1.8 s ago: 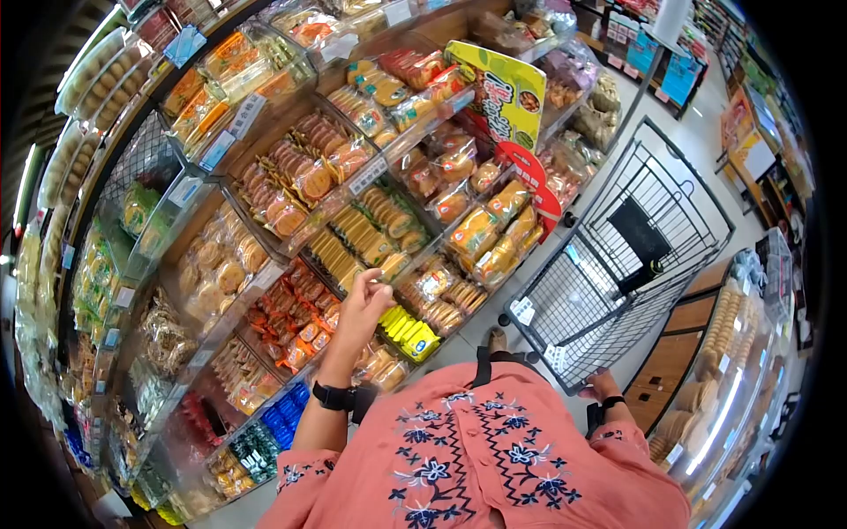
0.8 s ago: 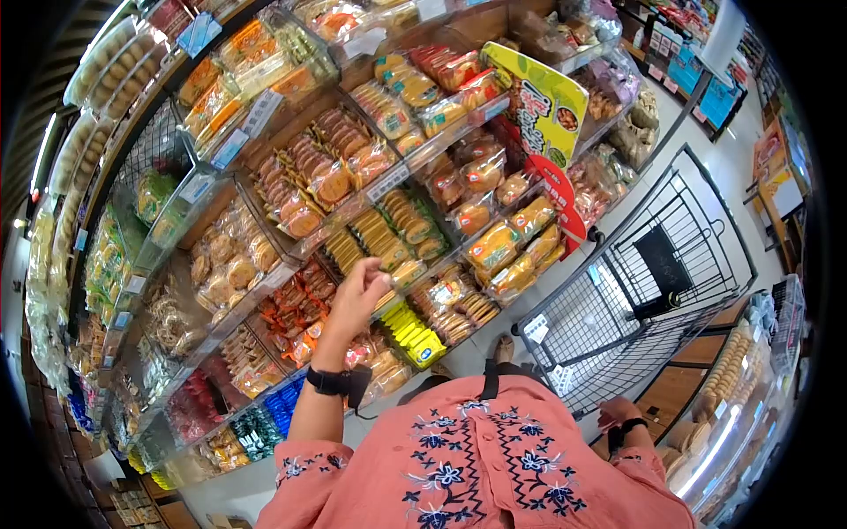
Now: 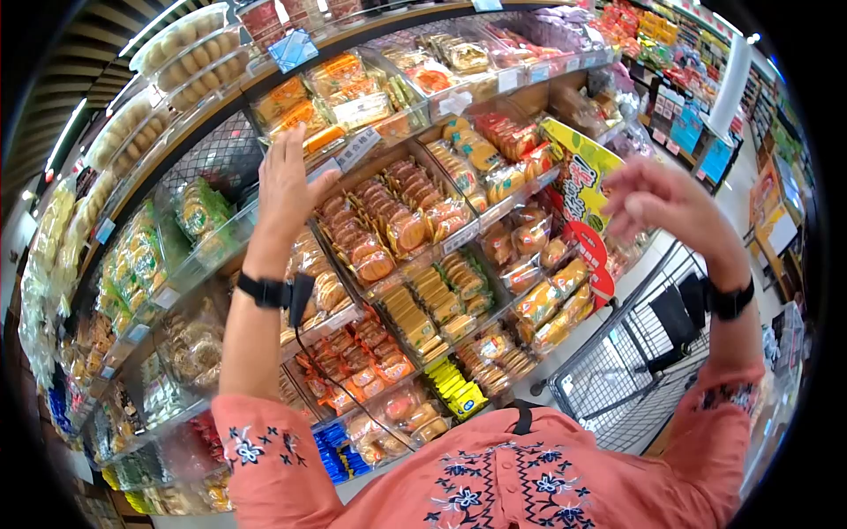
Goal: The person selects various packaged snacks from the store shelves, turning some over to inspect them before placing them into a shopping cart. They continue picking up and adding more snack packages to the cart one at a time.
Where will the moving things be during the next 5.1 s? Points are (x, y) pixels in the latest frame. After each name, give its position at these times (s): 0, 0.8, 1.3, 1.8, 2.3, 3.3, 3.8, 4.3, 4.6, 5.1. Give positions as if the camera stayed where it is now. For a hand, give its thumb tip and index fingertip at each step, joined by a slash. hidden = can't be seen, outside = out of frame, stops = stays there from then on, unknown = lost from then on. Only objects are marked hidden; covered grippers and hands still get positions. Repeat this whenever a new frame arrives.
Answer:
orange cracker packet: (292, 119) (292, 119) (260, 89) (285, 129) (323, 148) (347, 245) (345, 267) (344, 272) (350, 262) (357, 285)
left hand: (332, 169)/(304, 126) (319, 140)/(314, 128) (275, 91)/(268, 84) (292, 117)/(290, 111) (326, 120)/(325, 120) (330, 271)/(329, 268) (326, 289)/(322, 286) (321, 297)/(314, 290) (333, 315)/(312, 287) (330, 337)/(336, 319)
right hand: (628, 198)/(611, 185) (379, 101)/(381, 88) (381, 102)/(380, 88) (382, 102)/(382, 89) (380, 98)/(380, 84) (393, 204)/(378, 219) (393, 229)/(374, 241) (405, 237)/(388, 249) (424, 232)/(381, 223) (431, 243)/(383, 232)

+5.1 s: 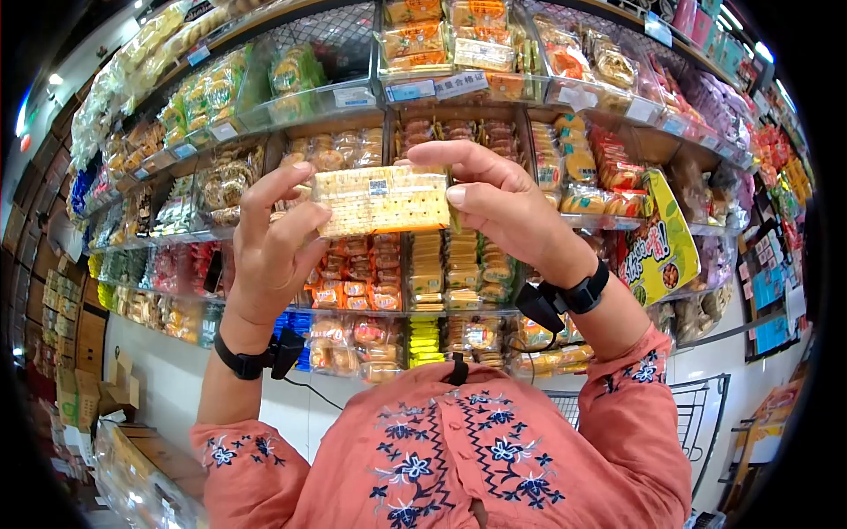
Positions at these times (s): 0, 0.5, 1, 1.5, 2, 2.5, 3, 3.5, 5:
orange cracker packet: (381, 200) (381, 208) (385, 216) (365, 222) (377, 213) (352, 77) (417, 25) (421, 32) (429, 37)
left hand: (318, 226)/(321, 209) (329, 230)/(317, 211) (333, 239)/(311, 216) (319, 240)/(318, 211) (356, 234)/(361, 197) (332, 96)/(330, 83) (397, 29)/(397, 22) (402, 31)/(397, 23) (429, 57)/(417, 22)
right hand: (454, 195)/(417, 160) (453, 204)/(418, 157) (454, 210)/(420, 174) (432, 202)/(394, 191) (408, 220)/(404, 213) (521, 54)/(524, 44) (533, 39)/(540, 28) stops

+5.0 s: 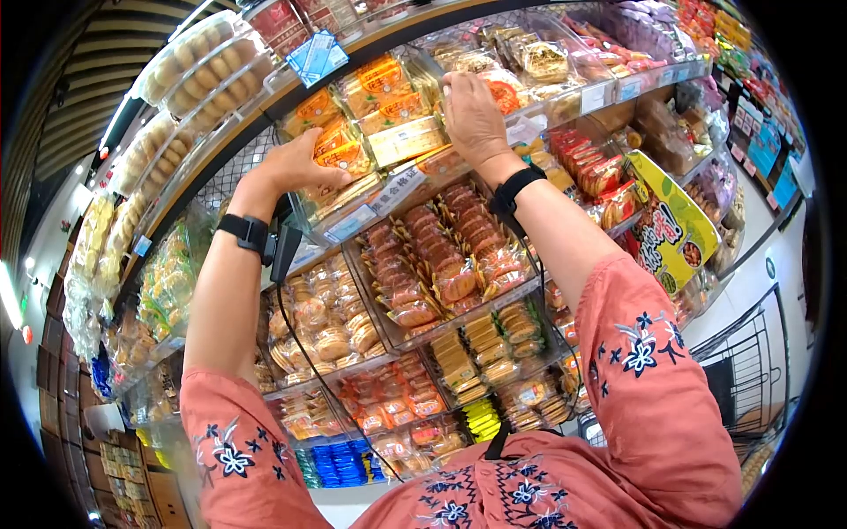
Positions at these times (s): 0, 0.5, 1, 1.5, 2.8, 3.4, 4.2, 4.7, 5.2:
stack of orange cracker packets: (336, 156) (338, 156) (338, 160) (340, 155) (341, 152) (268, 161) (260, 269) (266, 293) (326, 311)
stack of orange cracker packets: (380, 90) (380, 90) (380, 90) (380, 90) (380, 90) (378, 85) (375, 94) (377, 97) (430, 118)
left hand: (347, 178)/(318, 135) (353, 181)/(321, 134) (353, 178)/(322, 139) (352, 175)/(324, 137) (347, 179)/(325, 116) (275, 152)/(258, 132) (247, 281)/(252, 249) (257, 309)/(260, 274) (286, 328)/(310, 293)
right hand: (447, 95)/(448, 81) (446, 95)/(448, 82) (448, 93)/(448, 81) (449, 94)/(450, 81) (446, 96)/(448, 83) (397, 103)/(394, 56) (393, 123)/(374, 80) (385, 119)/(372, 71) (458, 98)/(427, 72)

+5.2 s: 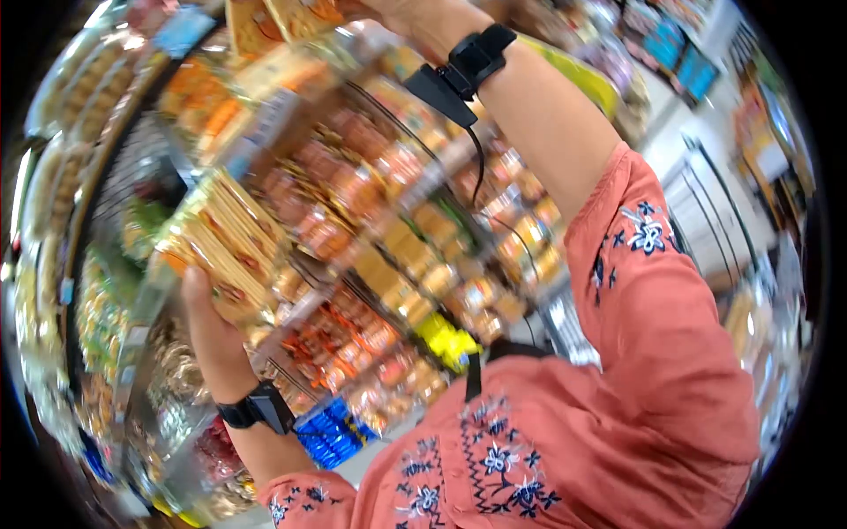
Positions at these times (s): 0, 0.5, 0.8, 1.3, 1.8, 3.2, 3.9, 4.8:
stack of orange cracker packets: (228, 245) (491, 229) (605, 274) (588, 310) (568, 306) stops
stack of orange cracker packets: (281, 20) (577, 216) (648, 281) (609, 331) (581, 332) (568, 332) (579, 334) (567, 330)
left hand: (189, 267)/(207, 231) (482, 227)/(493, 211) (622, 271)/(618, 268) (606, 310)/(590, 301) (581, 317)/(566, 290) (589, 311)/(583, 294) (600, 334)/(599, 324) (565, 313)/(581, 298)
right hand: outside (602, 223)/(573, 200) (662, 286)/(644, 274) (614, 325)/(600, 328) (581, 326)/(576, 337) (575, 340)/(573, 343) (599, 346)/(581, 344) (578, 340)/(577, 345)

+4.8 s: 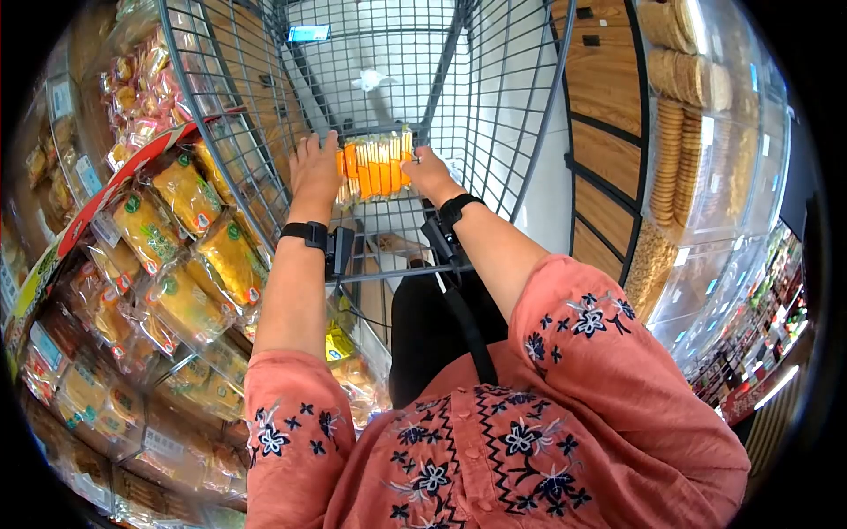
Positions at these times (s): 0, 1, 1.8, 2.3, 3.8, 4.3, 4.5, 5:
orange cracker packet: hidden hidden (410, 155) (419, 163) (343, 165) (423, 148) (412, 158) (404, 171)
left hand: (341, 176)/(332, 133) (340, 171)/(326, 156) (334, 163)/(322, 148) (334, 166)/(318, 146) (340, 204)/(340, 186) (321, 258)/(308, 241) (324, 278)/(314, 260) (315, 312)/(308, 294)
right hand: (401, 162)/(415, 153) (402, 162)/(412, 158) (412, 162)/(416, 163) (422, 162)/(425, 172) (361, 177)/(343, 177) (416, 152)/(424, 157) (408, 171)/(414, 174) (386, 153)/(379, 123)

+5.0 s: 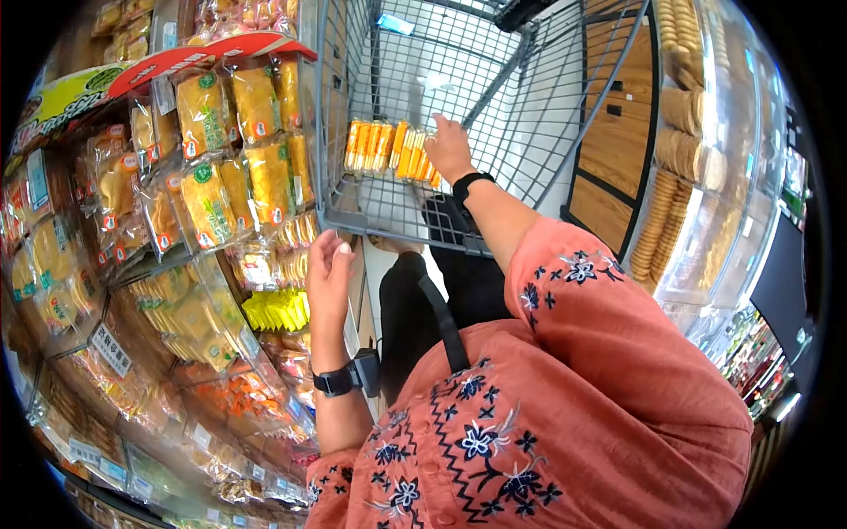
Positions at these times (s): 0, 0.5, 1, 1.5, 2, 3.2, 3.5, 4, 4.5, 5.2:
orange cracker packet: hidden hidden hidden hidden (97, 505) (82, 482) stops
left hand: (342, 245)/(334, 231) (343, 257)/(336, 245) (321, 278)/(306, 263) (144, 503)/(126, 493) unknown
right hand: (432, 141)/(434, 116) (452, 134)/(456, 127) (461, 153)/(452, 143) (388, 129)/(390, 122) (197, 388)/(197, 363) (221, 406)/(222, 386) (225, 404)/(228, 381) (234, 390)/(237, 371) (204, 412)/(206, 393) (162, 451)/(163, 433)

